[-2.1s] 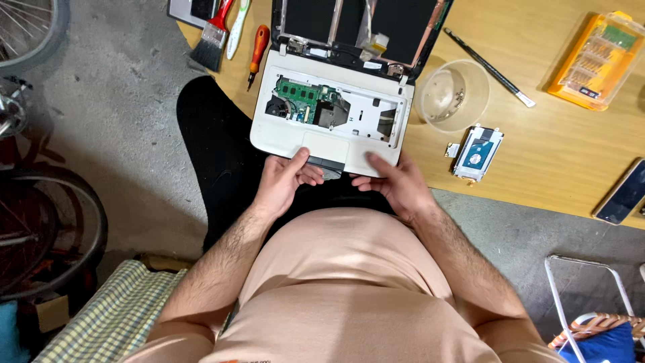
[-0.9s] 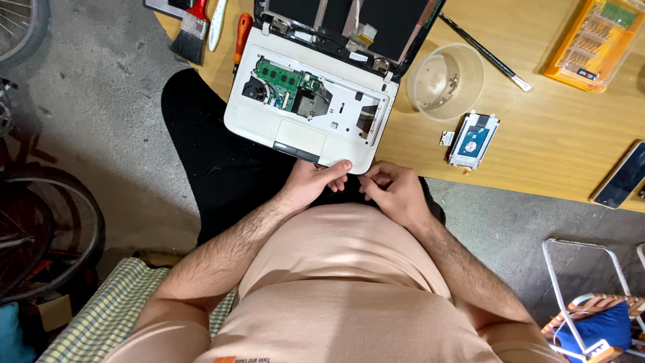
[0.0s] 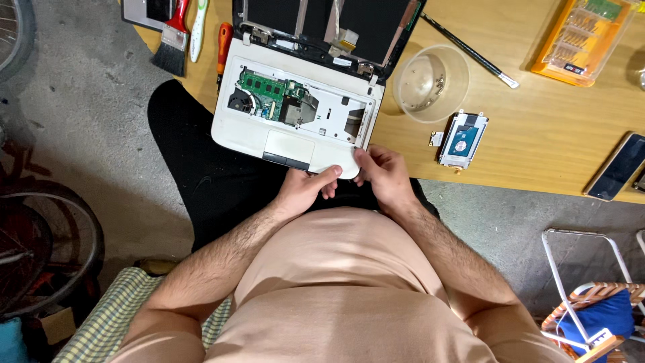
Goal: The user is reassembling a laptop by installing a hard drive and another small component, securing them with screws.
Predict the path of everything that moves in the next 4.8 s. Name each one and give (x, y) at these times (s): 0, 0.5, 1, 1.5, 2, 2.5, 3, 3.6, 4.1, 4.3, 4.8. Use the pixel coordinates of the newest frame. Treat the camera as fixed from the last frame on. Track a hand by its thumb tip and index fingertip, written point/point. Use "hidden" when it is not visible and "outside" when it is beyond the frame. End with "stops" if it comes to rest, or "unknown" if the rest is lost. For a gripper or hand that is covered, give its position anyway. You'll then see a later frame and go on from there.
open white laptop: (305, 83) (315, 79) (327, 84) (329, 83) (327, 82) (327, 81) (328, 75) stops
hard drive in caddy: (463, 139) (463, 139) (463, 139) (463, 139) (463, 139) (463, 139) (463, 139) (466, 138) (489, 143) (484, 164) (399, 168)
left hand: (339, 170)/(336, 181) (264, 129)/(268, 120) (256, 124)/(256, 116) (281, 147)/(258, 115) (286, 145)/(251, 108) (288, 148)/(252, 110) (325, 170)/(331, 142) (330, 166)/(342, 137) (333, 164)/(339, 139) (333, 164)/(341, 137) (369, 178)/(369, 151)
right hand: (358, 149)/(356, 161) (375, 134)/(366, 134) (390, 127)/(382, 131) (365, 147)/(388, 124) (359, 149)/(399, 123) (359, 148)/(401, 126) (399, 173)/(406, 173) (450, 159)/(480, 148) (490, 172)/(503, 143) (496, 200)/(487, 152) (398, 189)/(398, 162)

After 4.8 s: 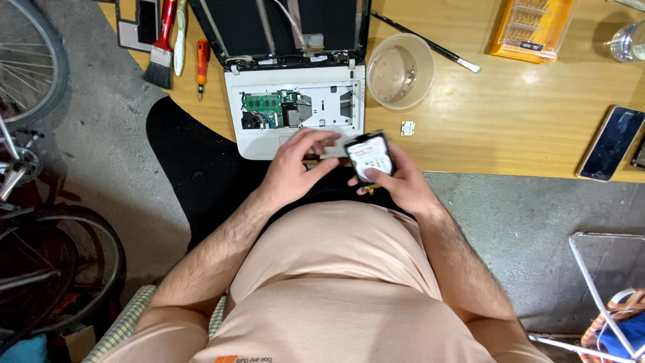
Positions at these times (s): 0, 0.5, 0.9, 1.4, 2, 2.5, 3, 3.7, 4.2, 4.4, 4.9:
hard drive in caddy: (370, 157) (338, 155) (330, 148) (325, 121) (326, 106) (326, 102) (324, 100) stops
left hand: (335, 164)/(332, 139) (326, 141)/(328, 128) (317, 154)/(319, 141) (299, 130)/(295, 117) (303, 134)/(293, 103) (308, 141)/(294, 103) (308, 135)/(295, 104) (304, 135)/(296, 102) (309, 143)/(308, 109) (310, 146)/(312, 110) (312, 148)/(315, 111)
right hand: (365, 175)/(364, 149) (339, 160)/(339, 137) (352, 139)/(358, 133) (351, 116)/(356, 121) (355, 109)/(361, 113) (355, 107)/(359, 111) (352, 106)/(357, 102) (334, 107)/(332, 95) (331, 125)/(331, 109) (330, 129)/(332, 109) (326, 154)/(336, 112)

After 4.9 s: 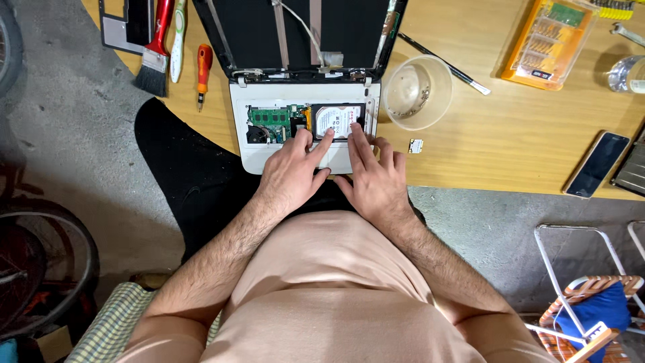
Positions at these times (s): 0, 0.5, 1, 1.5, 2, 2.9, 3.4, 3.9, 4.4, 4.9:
orange-handled screwdriver: (203, 73) (203, 73) (203, 73) (203, 73) (219, 110) (448, 167) (450, 133) (438, 132) (468, 130) (461, 147)
clear plastic cup of screws: (417, 92) (417, 92) (417, 92) (417, 92) (417, 92) (417, 92) (422, 104) stops
left hand: (325, 173)/(329, 136) (327, 169)/(332, 138) (325, 168)/(325, 139) (212, 113)/(191, 107) (209, 144)/(206, 145) (415, 140)/(420, 75) (414, 142)/(421, 66) (414, 142)/(418, 68) (416, 135)/(419, 103) (416, 141)/(417, 138)
right hand: (338, 179)/(351, 137) (346, 165)/(353, 131) (342, 172)/(350, 135) (311, 193)/(312, 188) (312, 199)/(303, 182) (441, 162)/(446, 161) (435, 133)/(448, 127) (425, 133)/(434, 129) (468, 128)/(474, 123) (458, 144)/(468, 140)

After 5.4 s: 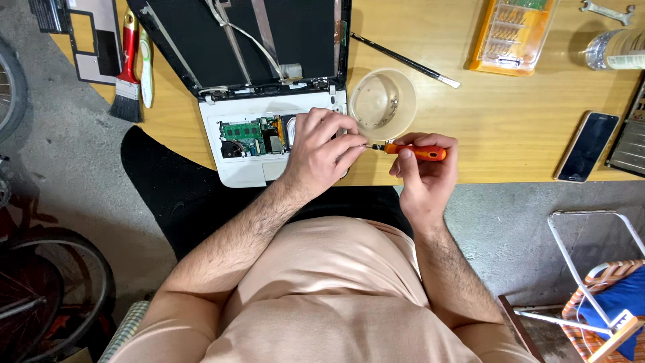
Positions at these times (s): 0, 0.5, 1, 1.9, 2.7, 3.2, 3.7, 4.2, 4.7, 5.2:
orange-handled screwdriver: (413, 151) (389, 159) (337, 146) (309, 123) (310, 124) (314, 129) stops
left hand: (364, 143)/(363, 144) (355, 143)/(350, 145) (294, 167)/(285, 141) (296, 170)/(285, 136) (298, 167)/(290, 139) (299, 166)/(289, 136) (299, 166)/(288, 135) (297, 165)/(285, 133) (298, 165)/(285, 132) (292, 163)/(289, 139)
right hand: (405, 148)/(420, 146) (378, 156)/(394, 154) (317, 146)/(339, 137) (296, 123)/(311, 116) (298, 124)/(312, 119) (301, 128)/(316, 125) stops

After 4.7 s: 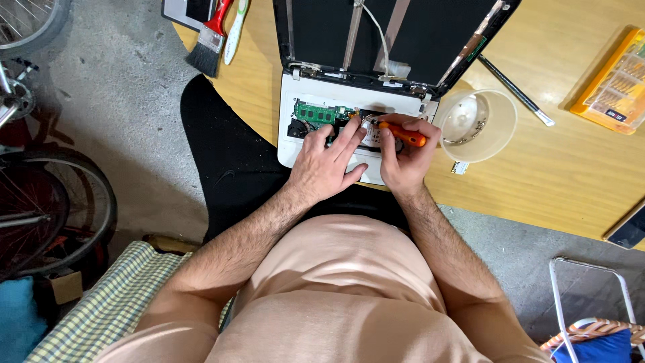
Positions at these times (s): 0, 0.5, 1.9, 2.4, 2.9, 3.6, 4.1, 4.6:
orange-handled screwdriver: (401, 132) (405, 132) (392, 121) (386, 126) (356, 123) (353, 120) (354, 119) (360, 120)
right hand: (385, 128)/(405, 127) (387, 128)/(408, 128) (375, 115)/(396, 115) (367, 118)/(386, 119) (358, 116)/(383, 125) (358, 117)/(385, 122) (364, 116)/(386, 122) (364, 126)/(382, 127)

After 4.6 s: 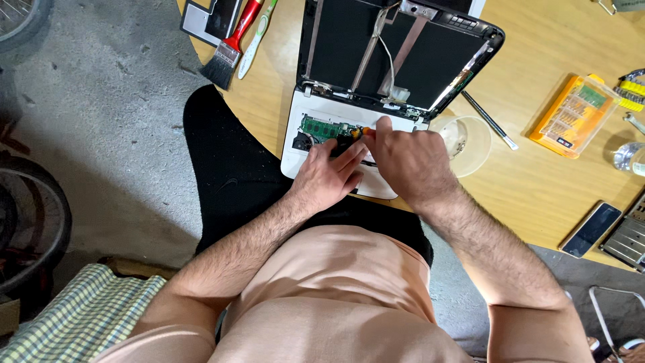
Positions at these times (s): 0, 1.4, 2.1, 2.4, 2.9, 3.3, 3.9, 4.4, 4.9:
orange-handled screwdriver: (368, 132) (368, 132) (371, 133) (368, 132) (407, 196) (427, 209) (405, 196) (406, 158) (395, 133)
left hand: (360, 174)/(363, 152) (360, 174)/(362, 152) (357, 177)/(363, 151) (356, 178)/(365, 151) (356, 175)/(363, 154) (356, 181)/(352, 182) (352, 164)/(351, 140) (360, 165)/(357, 135) (364, 167)/(370, 135)
right hand: (372, 137)/(387, 139) (372, 136)/(385, 137) (370, 132)/(384, 131) (370, 133)/(382, 132) (398, 193)/(406, 187) (430, 200)/(418, 208) (408, 189)/(392, 189) (404, 153)/(389, 157) (381, 128)/(397, 129)

